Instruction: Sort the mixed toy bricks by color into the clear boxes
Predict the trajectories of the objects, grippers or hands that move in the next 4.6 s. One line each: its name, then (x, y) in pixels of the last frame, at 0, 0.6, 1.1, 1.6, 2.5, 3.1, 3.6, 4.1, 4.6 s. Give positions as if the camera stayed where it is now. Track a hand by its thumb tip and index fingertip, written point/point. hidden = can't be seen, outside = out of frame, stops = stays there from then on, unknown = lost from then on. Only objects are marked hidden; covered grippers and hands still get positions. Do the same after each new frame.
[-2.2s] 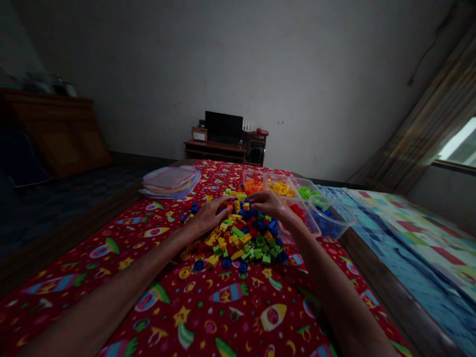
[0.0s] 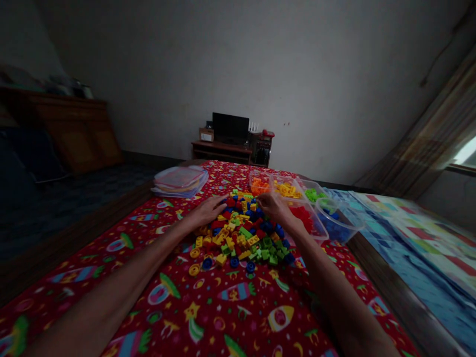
left hand: (226, 205)/(229, 197) (232, 210)/(232, 208) (230, 215)/(233, 215) (232, 205)/(234, 204) (235, 210)/(239, 209) (243, 206)/(243, 194) (245, 209)/(244, 199) (247, 207)/(246, 202) (249, 203)/(248, 203)
right hand: (260, 203)/(258, 209) (249, 210)/(244, 214) (245, 213)/(243, 215) (255, 207)/(253, 209) (284, 205)/(280, 204) (253, 211)/(249, 204) (267, 209)/(260, 208) (295, 190)/(290, 186) (256, 207)/(251, 207)

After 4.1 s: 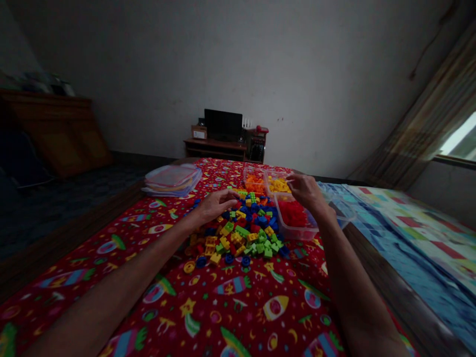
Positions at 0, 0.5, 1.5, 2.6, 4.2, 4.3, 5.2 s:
left hand: (240, 203)/(239, 199) (242, 200)/(241, 200) (214, 217)/(219, 213) (232, 216)/(232, 216) (189, 259)/(189, 214) (193, 268)/(193, 220) (241, 199)/(238, 187)
right hand: (288, 185)/(283, 181) (249, 203)/(245, 204) (309, 200)/(299, 200) (246, 212)/(243, 216) (263, 193)/(260, 196) (243, 207)/(241, 208) (258, 203)/(256, 208)

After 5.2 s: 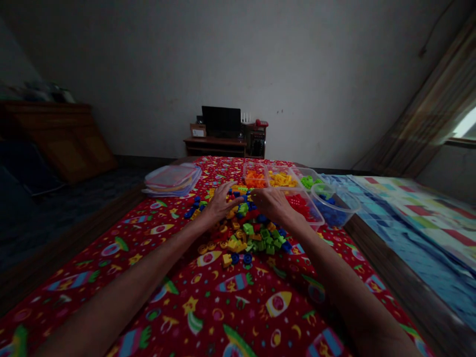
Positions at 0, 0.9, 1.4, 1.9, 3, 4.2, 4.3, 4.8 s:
blue toy brick: hidden hidden hidden hidden hidden (268, 184) (291, 175) hidden
left hand: (240, 195)/(237, 184) (225, 202)/(228, 202) (220, 210)/(227, 207) (221, 211)/(232, 205) (225, 209)/(228, 209) (244, 210)/(244, 205) (242, 210)/(245, 203) (244, 210)/(244, 188)
right hand: (257, 199)/(256, 205) (263, 209)/(259, 215) (261, 220)/(250, 213) (311, 176)/(306, 168) (270, 204)/(266, 204) (275, 189)/(269, 192) (296, 180)/(290, 180) (297, 180)/(289, 174)

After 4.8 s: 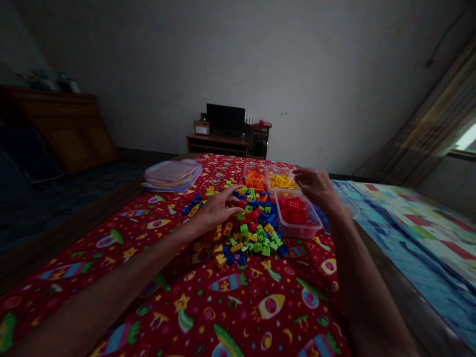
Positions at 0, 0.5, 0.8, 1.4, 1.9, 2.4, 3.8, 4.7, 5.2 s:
left hand: (242, 210)/(243, 188) (240, 198)/(244, 195) (240, 218)/(246, 212) (239, 219)/(240, 216) (237, 218)/(237, 217) (237, 219)/(236, 219) (226, 195)/(230, 199) (225, 199)/(232, 203) (224, 199)/(231, 204)
right hand: (297, 182)/(290, 177) (261, 195)/(257, 192) (292, 194)/(290, 192) (249, 216)/(243, 217) (246, 223)/(243, 222) (259, 204)/(260, 206) (282, 189)/(283, 190) (242, 203)/(236, 201) (245, 203)/(240, 197)

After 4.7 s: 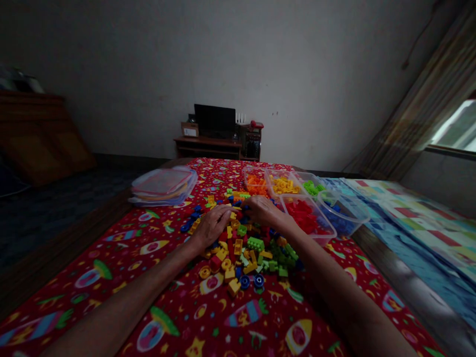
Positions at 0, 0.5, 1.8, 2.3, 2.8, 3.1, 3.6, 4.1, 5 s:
blue toy brick: hidden hidden (241, 210) (239, 206) (248, 194) (322, 171) hidden hidden hidden
left hand: (231, 212)/(238, 214) (231, 212)/(237, 215) (244, 213)/(242, 206) (241, 211)/(238, 214) (239, 207)/(241, 221) (234, 208)/(236, 217) (214, 200)/(215, 205) (204, 210)/(206, 209) (204, 211)/(203, 204)
right hand: (248, 213)/(242, 211) (253, 214)/(246, 206) (250, 206)/(242, 207) (246, 212)/(237, 206) (255, 198)/(255, 204) (324, 175)/(321, 177) (308, 182)/(302, 186) (263, 211)/(256, 210) (335, 190)/(336, 194)

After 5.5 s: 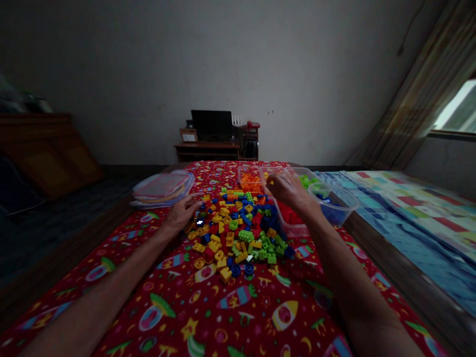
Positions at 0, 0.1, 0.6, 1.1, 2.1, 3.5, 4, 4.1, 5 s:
left hand: (204, 203)/(205, 196) (212, 205)/(212, 195) (228, 210)/(228, 199) (224, 201)/(226, 197) (208, 211)/(208, 208) (239, 210)/(239, 186) (236, 205)/(231, 181) (235, 208)/(232, 183) (220, 220)/(231, 213)
right hand: (270, 185)/(268, 189) (251, 195)/(248, 194) (238, 212)/(235, 209) (243, 200)/(241, 198) (270, 187)/(267, 191) (260, 204)/(253, 209) (239, 209)/(229, 204) (237, 211)/(229, 207) (252, 198)/(252, 195)

